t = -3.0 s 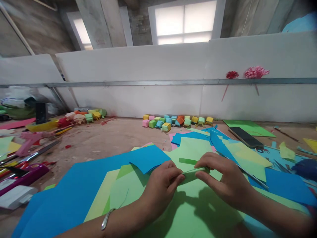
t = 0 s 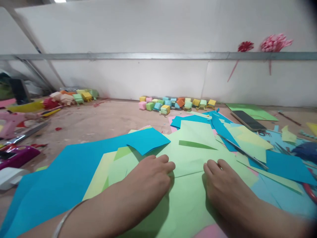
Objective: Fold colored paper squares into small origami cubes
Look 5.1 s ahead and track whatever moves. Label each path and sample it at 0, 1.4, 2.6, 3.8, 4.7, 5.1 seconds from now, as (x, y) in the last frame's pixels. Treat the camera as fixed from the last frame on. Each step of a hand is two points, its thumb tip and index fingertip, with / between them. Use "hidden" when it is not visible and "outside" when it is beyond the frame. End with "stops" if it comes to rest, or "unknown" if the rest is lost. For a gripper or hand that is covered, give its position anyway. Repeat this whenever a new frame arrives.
left hand: (165, 179)/(164, 189) (178, 174)/(176, 173) unknown
right hand: (211, 183)/(218, 194) (197, 168)/(197, 172) (201, 161)/(197, 172) (204, 178)/(200, 180) (203, 176)/(193, 172) (203, 165)/(201, 172)

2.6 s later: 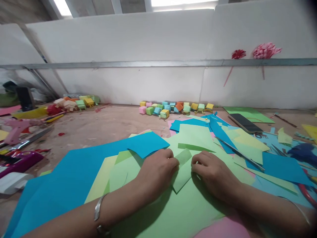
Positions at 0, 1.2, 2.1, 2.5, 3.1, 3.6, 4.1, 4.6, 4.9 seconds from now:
light green origami paper: (182, 171) (189, 172) (187, 170) (189, 167) (190, 164) (190, 164) (188, 164) (189, 167) (190, 168)
right hand: (199, 164)/(196, 174) (202, 180)/(199, 182) (201, 178)/(191, 174) (201, 167)/(199, 174) (201, 165)/(200, 167) (203, 165)/(203, 169) (199, 163)/(191, 153) (202, 162)/(199, 168) (202, 163)/(200, 171)

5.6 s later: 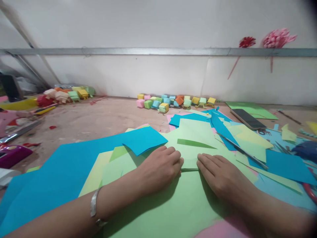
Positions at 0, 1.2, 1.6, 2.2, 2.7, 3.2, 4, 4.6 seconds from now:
light green origami paper: (190, 163) (185, 161) (194, 180) (207, 189) (207, 188) (207, 183) (210, 189) (196, 177)
left hand: (179, 168)/(179, 165) (183, 165)/(192, 148) (190, 185)/(203, 174) (227, 205)/(215, 214) (222, 202)/(209, 217) (209, 196)/(200, 202) (211, 195)/(189, 206) (191, 176)/(190, 185)
right hand: (207, 168)/(197, 163) (216, 170)/(206, 166) (210, 184)/(207, 188) (223, 180)/(228, 196) (217, 182)/(225, 196) (217, 178)/(229, 188) (213, 175)/(206, 161) (202, 171)/(200, 180)

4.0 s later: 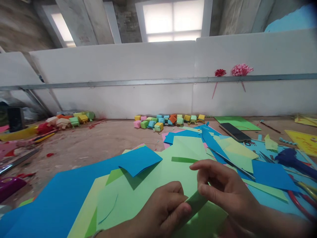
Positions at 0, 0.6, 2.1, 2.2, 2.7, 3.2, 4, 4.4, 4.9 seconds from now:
light green origami paper: (196, 202) (186, 193) (185, 187) stops
left hand: (194, 206)/(181, 223) (182, 192)/(182, 203) (174, 185)/(177, 191) (177, 188)/(179, 194) (182, 195)/(185, 194) (179, 193)/(180, 195) (167, 229)/(163, 221) (160, 223)/(156, 231) (171, 194)/(173, 182)
right hand: (197, 188)/(190, 175) (191, 186)/(191, 195) (194, 175)/(196, 185) (192, 176)/(194, 185) (204, 211)/(196, 207) (215, 205)/(214, 211) (205, 214)/(193, 203) (206, 215)/(209, 222) (205, 214)/(206, 218)

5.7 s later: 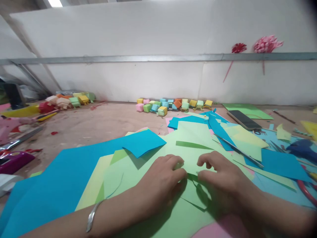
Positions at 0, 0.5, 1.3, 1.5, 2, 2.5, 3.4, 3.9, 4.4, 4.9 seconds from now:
light green origami paper: (192, 183) (188, 173) (188, 173) (188, 174) (190, 175) (189, 176) (184, 173) (186, 172) (185, 165) (186, 165)
left hand: (181, 181)/(183, 183) (180, 183)/(185, 166) (179, 183)/(186, 165) (180, 185)/(184, 167) (180, 186)/(185, 164) (182, 179)/(180, 173) (148, 162)/(154, 171) (184, 201)/(174, 181) (167, 171)/(169, 175) (179, 171)/(172, 167)
right hand: (209, 175)/(203, 184) (203, 194)/(190, 190) (197, 191)/(183, 188) (200, 191)/(190, 187) (204, 177)/(208, 183) (203, 184)/(203, 190) (203, 176)/(202, 183) (198, 187)/(197, 182) (201, 166)/(196, 168) (202, 166)/(193, 162)

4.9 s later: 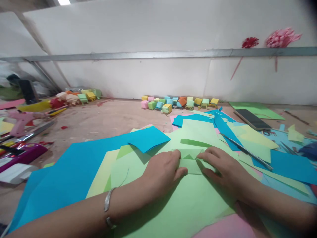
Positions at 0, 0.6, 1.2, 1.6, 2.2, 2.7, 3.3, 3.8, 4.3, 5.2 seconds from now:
light green origami paper: (191, 163) (190, 162) (189, 162) (195, 162) (190, 190) (186, 199) (190, 197) (197, 189) (191, 191) (187, 183)
left hand: (184, 169)/(177, 164) (173, 169)/(165, 163) (155, 165)/(153, 166) (172, 170)/(184, 158) (171, 166)/(182, 175) (199, 191)/(186, 190) (182, 192)/(193, 196) (195, 199)/(193, 195) (177, 230)/(188, 187) (179, 176)/(183, 174)
right hand: (207, 165)/(198, 160) (225, 183)/(225, 195) (222, 177)/(227, 188) (229, 177)/(226, 187) (213, 171)/(208, 179) (197, 177)/(194, 172) (211, 197)/(202, 189) (226, 190)/(230, 202) (225, 192)/(230, 204) (214, 170)/(206, 173)

